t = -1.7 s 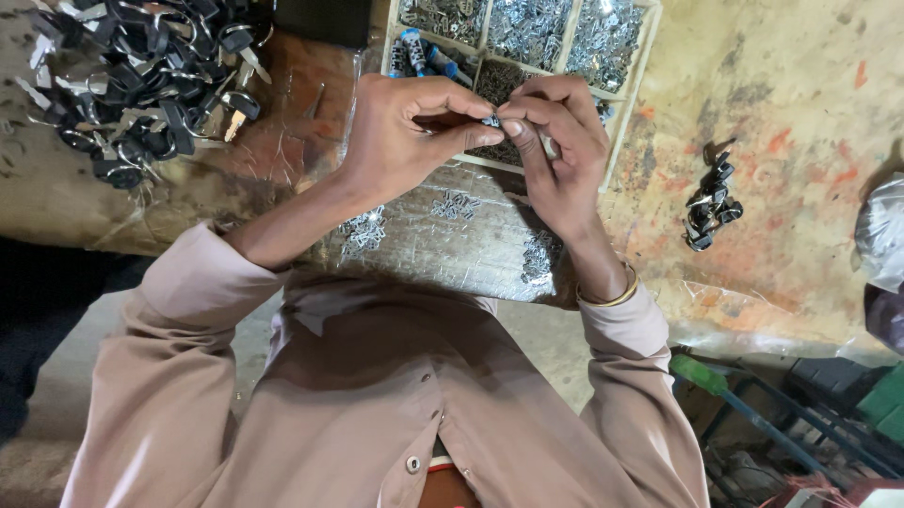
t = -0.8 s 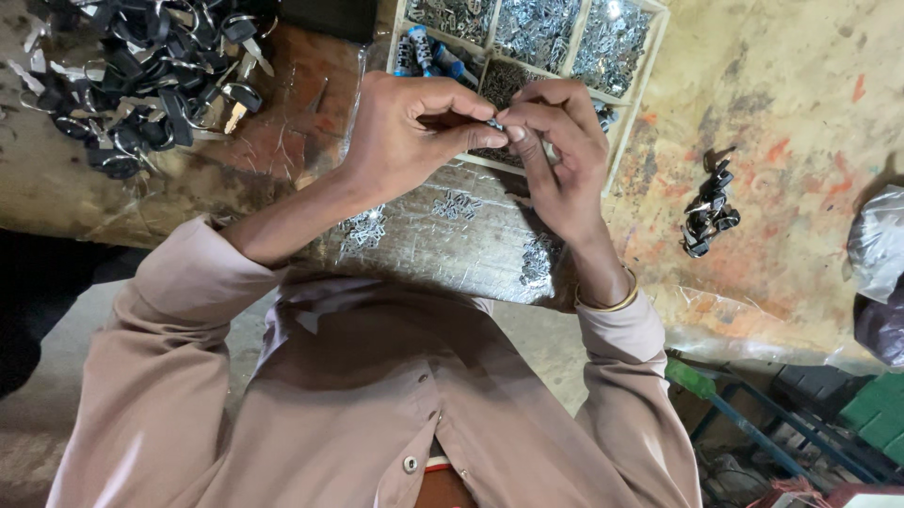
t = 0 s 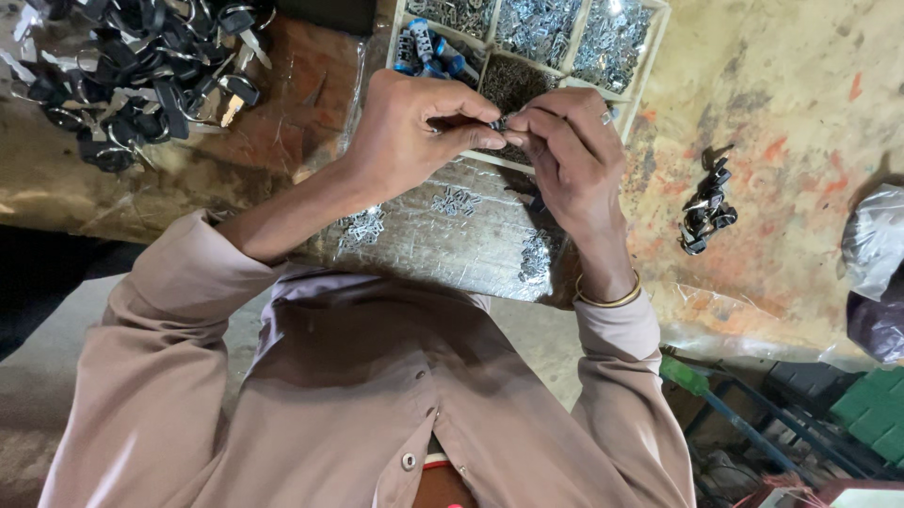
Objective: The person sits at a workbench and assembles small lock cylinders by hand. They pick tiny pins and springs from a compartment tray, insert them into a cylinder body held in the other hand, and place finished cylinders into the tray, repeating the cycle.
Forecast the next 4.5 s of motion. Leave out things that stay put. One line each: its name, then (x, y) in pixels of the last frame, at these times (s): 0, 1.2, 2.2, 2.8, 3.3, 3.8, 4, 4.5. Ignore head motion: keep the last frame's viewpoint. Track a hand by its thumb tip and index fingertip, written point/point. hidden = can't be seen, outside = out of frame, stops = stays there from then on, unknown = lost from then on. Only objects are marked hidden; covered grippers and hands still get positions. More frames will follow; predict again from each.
right hand: (506, 126)/(520, 115) (526, 118)/(528, 98) (514, 124)/(514, 108) (524, 125)/(520, 108) (515, 129)/(519, 113) (515, 129)/(520, 113) (515, 129)/(520, 118) (523, 128)/(524, 116)

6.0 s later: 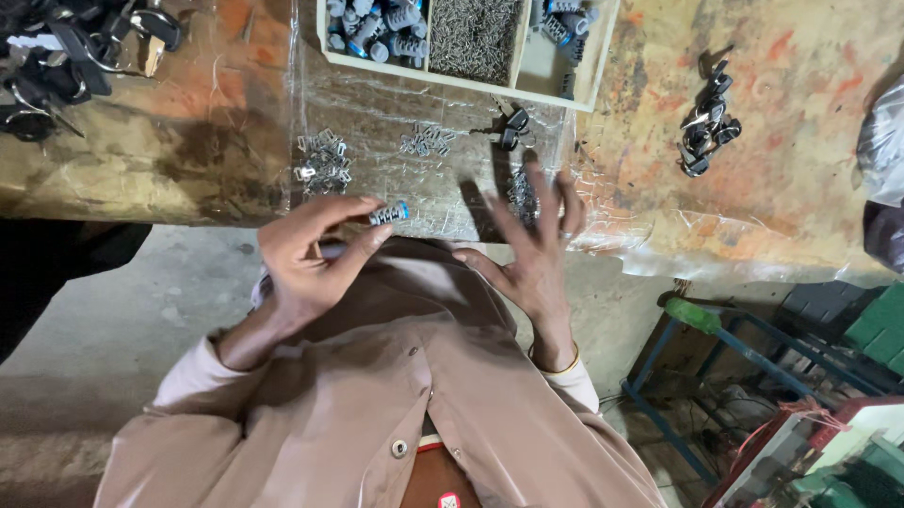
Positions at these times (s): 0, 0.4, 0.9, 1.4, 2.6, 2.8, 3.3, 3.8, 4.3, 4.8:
grey lock cylinder with blue end: (388, 214) (397, 220) (407, 216) (351, 209) (416, 216) (417, 217) (415, 227) (410, 217) (419, 213) (400, 210)
left hand: (381, 230)/(368, 206) (391, 234)/(380, 217) (401, 234)/(393, 215) (348, 226)/(334, 209) (405, 233)/(400, 213) (408, 234)/(402, 216) (407, 242)/(400, 225) (402, 235)/(395, 215) (404, 235)/(403, 214) (393, 227)/(385, 207)
right hand: (460, 251)/(488, 204) (444, 250)/(451, 238) (421, 225)/(432, 209) (381, 220)/(385, 180) (429, 227)/(445, 201) (428, 228)/(447, 204) (474, 222)/(497, 191) (444, 250)/(441, 237) (429, 228)/(439, 201) (436, 231)/(453, 200)

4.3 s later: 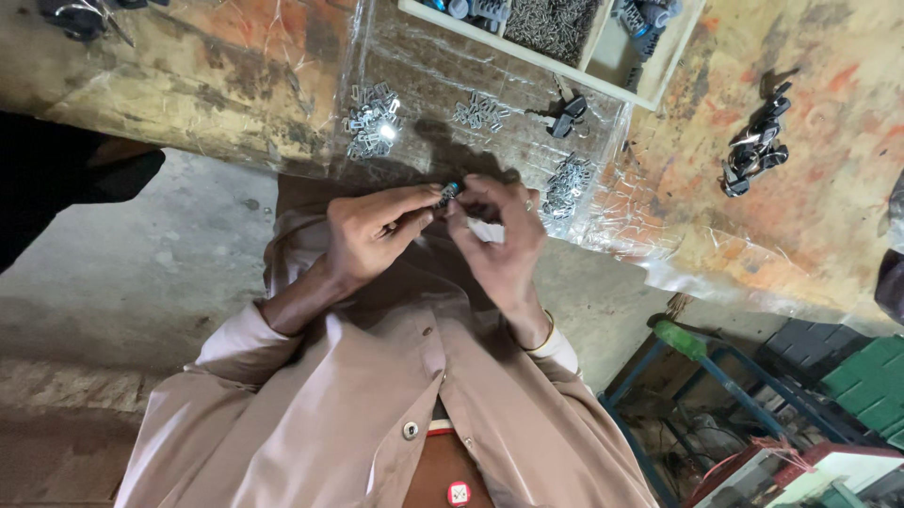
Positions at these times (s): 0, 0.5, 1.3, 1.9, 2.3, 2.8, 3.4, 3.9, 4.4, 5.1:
grey lock cylinder with blue end: (448, 193) (428, 187) (438, 182) (389, 166) (394, 171) (418, 177) (377, 167) (429, 182) (430, 180) (437, 191)
left hand: (428, 213)/(432, 191) (418, 203)/(413, 182) (425, 201)/(423, 178) (381, 187)/(376, 166) (387, 192)/(380, 174) (410, 200)/(404, 175) (373, 189)/(363, 168) (422, 200)/(414, 179) (424, 202)/(413, 178) (431, 226)/(442, 213)
right hand: (456, 210)/(472, 183) (462, 214)/(485, 185) (448, 196)/(466, 176) (423, 184)/(427, 136) (430, 208)/(443, 173) (429, 197)/(430, 185) (419, 203)/(418, 183) (467, 194)/(466, 181) (448, 195)/(454, 189) (448, 230)/(452, 205)

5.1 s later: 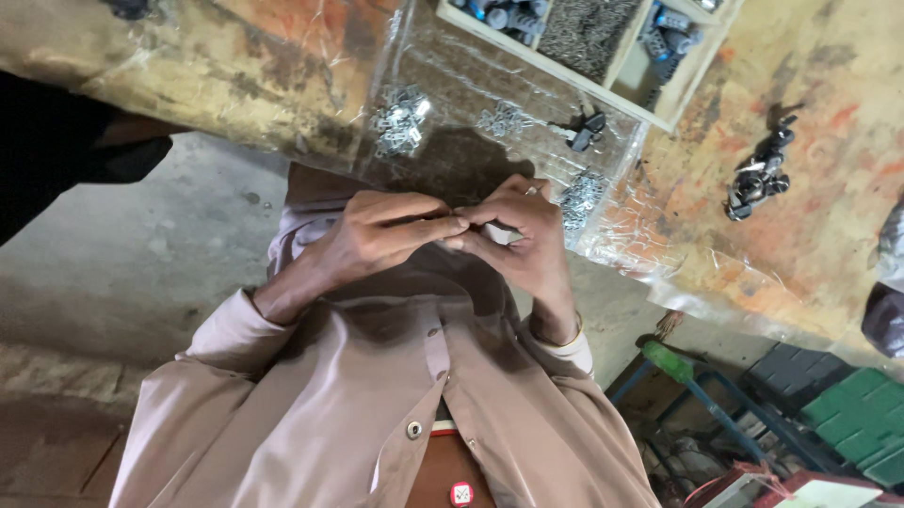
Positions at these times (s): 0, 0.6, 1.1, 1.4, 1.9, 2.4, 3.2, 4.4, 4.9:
grey lock cylinder with blue end: (448, 197) (453, 207) (458, 221) hidden hidden hidden hidden hidden hidden
black-headed keys on a ring: (585, 131) (563, 220) (512, 228) hidden hidden hidden hidden hidden hidden
grey lock cylinder with blue end: hidden hidden hidden hidden hidden hidden hidden (578, 0) (573, 17)
black-headed keys on a ring: (763, 165) (763, 165) (763, 165) (743, 171) (724, 177) (725, 189) (548, 140) (567, 144) (567, 144)
left hand: (440, 231)/(453, 219) (453, 208)/(457, 193) (454, 225)/(450, 206) (466, 216)/(459, 189) (455, 221)/(456, 195) (523, 126)/(530, 110) (623, 76)/(621, 77) (564, 19)/outside (557, 35)/(567, 1)
right hand: (456, 235)/(462, 212) (551, 214)/(571, 196) (481, 233)/(485, 213) outside (720, 150)/(752, 122) (747, 187)/(758, 184) (548, 158)/(558, 139) (593, 35)/(605, 18) (599, 25)/(616, 10)

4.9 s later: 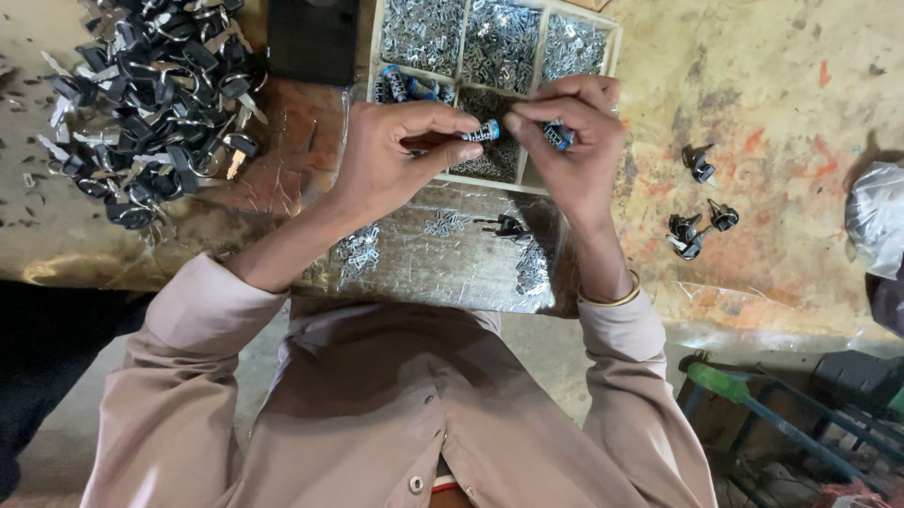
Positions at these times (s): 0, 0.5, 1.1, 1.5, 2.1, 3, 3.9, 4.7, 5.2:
left hand: (473, 148)/(473, 122) (472, 157)/(467, 137) (474, 157)/(465, 135) (474, 157)/(467, 138) (473, 152)/(468, 129) (475, 158)/(466, 137) stops
right hand: (510, 128)/(518, 116) (492, 150)/(489, 131) (494, 147)/(491, 134) (494, 154)/(494, 139) (497, 148)/(505, 135) (485, 149)/(484, 137) (497, 146)/(495, 131) (494, 145)/(493, 136) (507, 140)/(507, 127)

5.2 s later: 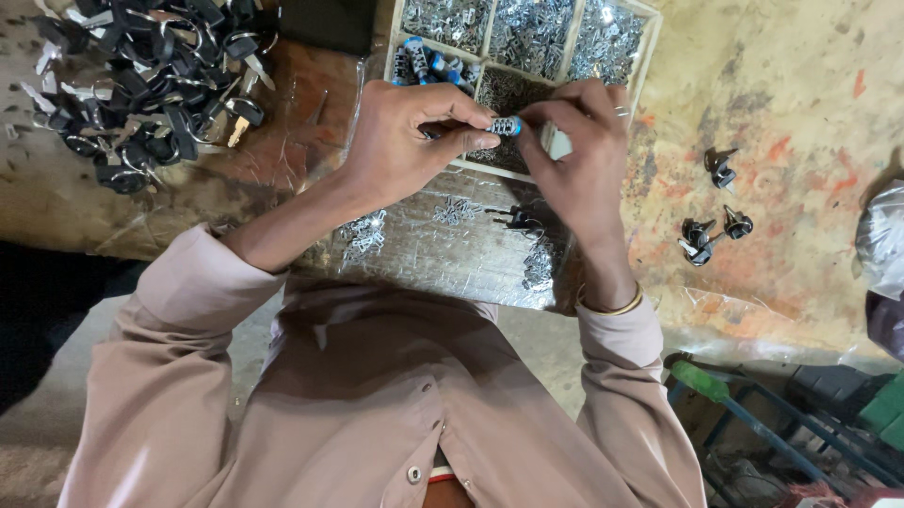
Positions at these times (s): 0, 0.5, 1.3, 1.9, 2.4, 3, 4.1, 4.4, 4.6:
grey lock cylinder with blue end: (503, 126) (503, 131) (503, 135) (499, 135) (505, 124) (439, 199) (427, 279) stops
left hand: (489, 136)/(484, 119) (488, 139)/(484, 123) (491, 145)/(485, 127) (490, 142)/(487, 127) (493, 130)/(487, 119) (422, 210)/(411, 193) (419, 293)/(412, 275) stops
right hand: (525, 125)/(527, 111) (524, 129)/(528, 116) (526, 134)/(527, 122) (524, 135)/(518, 120) (547, 217)/(556, 202) (516, 232)/(527, 214) (467, 295)/(469, 290) (454, 290)/(455, 284) (453, 290)/(458, 283)

